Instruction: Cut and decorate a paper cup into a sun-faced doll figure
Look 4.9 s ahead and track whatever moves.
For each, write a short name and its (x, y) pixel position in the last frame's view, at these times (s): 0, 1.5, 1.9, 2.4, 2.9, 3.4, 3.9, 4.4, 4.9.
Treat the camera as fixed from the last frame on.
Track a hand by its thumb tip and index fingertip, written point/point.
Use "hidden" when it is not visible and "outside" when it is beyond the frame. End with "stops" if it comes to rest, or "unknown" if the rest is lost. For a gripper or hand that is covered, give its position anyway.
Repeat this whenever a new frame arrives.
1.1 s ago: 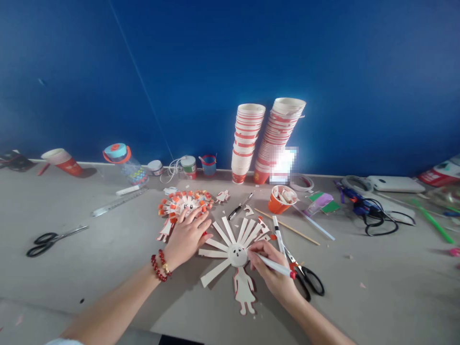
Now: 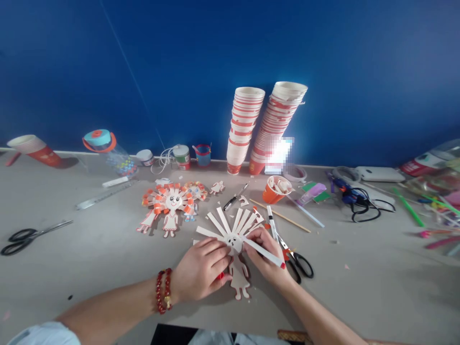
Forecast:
right hand: (246, 243)/(249, 245) (243, 250)/(246, 254) stops

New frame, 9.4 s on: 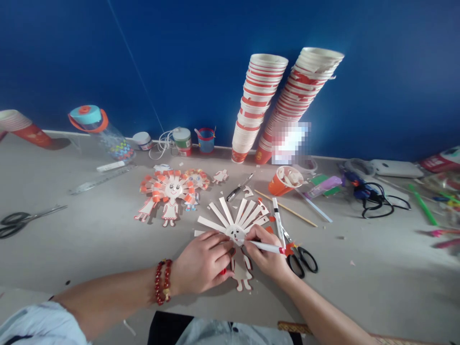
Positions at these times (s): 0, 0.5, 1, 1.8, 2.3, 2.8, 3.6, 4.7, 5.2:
white marker with red end: (264, 246) (266, 245) (266, 246) (262, 247) (268, 245) (265, 246) (267, 245) (274, 247) (287, 276)
left hand: (234, 275)/(234, 257) (234, 275)/(235, 256) (235, 274)/(235, 257) (234, 274)/(235, 256) (234, 274)/(235, 256) (234, 274)/(236, 256) (235, 273)/(236, 257) (235, 273)/(237, 256) (242, 280)/(222, 262)
right hand: (248, 241)/(251, 247) (250, 239)/(253, 245) (249, 240)/(252, 247) (246, 241)/(248, 246) (251, 238)/(254, 245) (249, 239)/(251, 246) (251, 238)/(253, 245) (256, 236)/(257, 243) (262, 263)/(264, 268)

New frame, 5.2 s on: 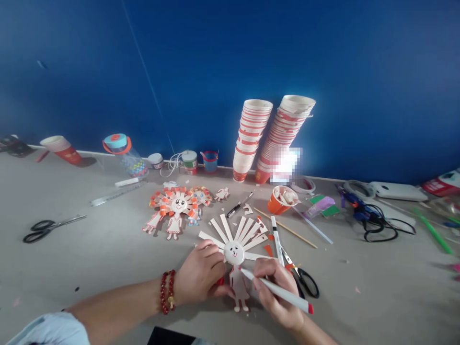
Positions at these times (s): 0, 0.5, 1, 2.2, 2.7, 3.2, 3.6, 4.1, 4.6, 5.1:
white marker with red end: (279, 291) (279, 286) (269, 264) (264, 262) (266, 261) (268, 262) (258, 267) stops
red marker cap: (220, 282) (222, 286) (224, 289) stops
left hand: (237, 294)/(220, 277) (228, 280)/(224, 279) (228, 288)/(234, 278) (229, 292)/(233, 280) stops
right hand: (256, 277)/(258, 282) (257, 271)/(258, 276) (250, 255)/(252, 259) (249, 257)/(252, 264) (252, 254)/(255, 263) (253, 254)/(256, 263) (244, 260)/(245, 265) (243, 257)/(243, 264) stops

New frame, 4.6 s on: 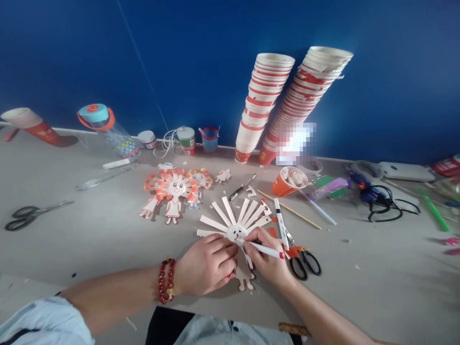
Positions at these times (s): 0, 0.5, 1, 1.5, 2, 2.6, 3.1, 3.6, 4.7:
white marker with red end: (264, 249) (261, 249) (275, 247) (273, 244) (270, 244) (271, 245) (276, 244) (281, 248) (316, 308)
red marker cap: (229, 275) (229, 275) (230, 276) (229, 275) (228, 275) (228, 275) (228, 275) (230, 275) (238, 294)
paper sun doll with white rays: (237, 235) (237, 235) (238, 235) (238, 236) (238, 235) (238, 236) (238, 236) (241, 238) (247, 249)
left hand: (235, 276)/(238, 262) (235, 275)/(238, 262) (234, 277)/(237, 263) (235, 275)/(237, 263) (234, 275)/(236, 263) (235, 276)/(237, 263) (235, 275)/(237, 263) (235, 275)/(238, 264) (258, 309)/(237, 299)
right hand: (248, 241)/(249, 248) (245, 243)/(246, 248) (256, 237)/(256, 243) (258, 237)/(261, 247) (254, 238)/(257, 245) (257, 237)/(261, 246) (261, 236)/(264, 247) (264, 238)/(266, 248) (288, 296)/(290, 305)

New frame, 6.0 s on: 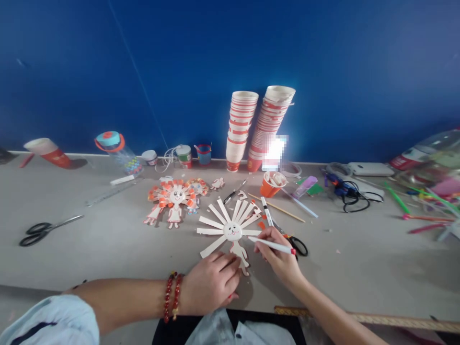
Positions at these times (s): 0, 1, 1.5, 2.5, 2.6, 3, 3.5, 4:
white marker with red end: (273, 245) (264, 250) (262, 250) (260, 252) (260, 252) (261, 252) (266, 252) (265, 250)
right hand: (258, 242)/(262, 245) (249, 245)/(252, 250) (248, 247)/(251, 252) (246, 247)/(249, 252) (247, 246)/(249, 253) (248, 249)/(251, 254) (252, 247)/(256, 254) (252, 244)/(255, 252)

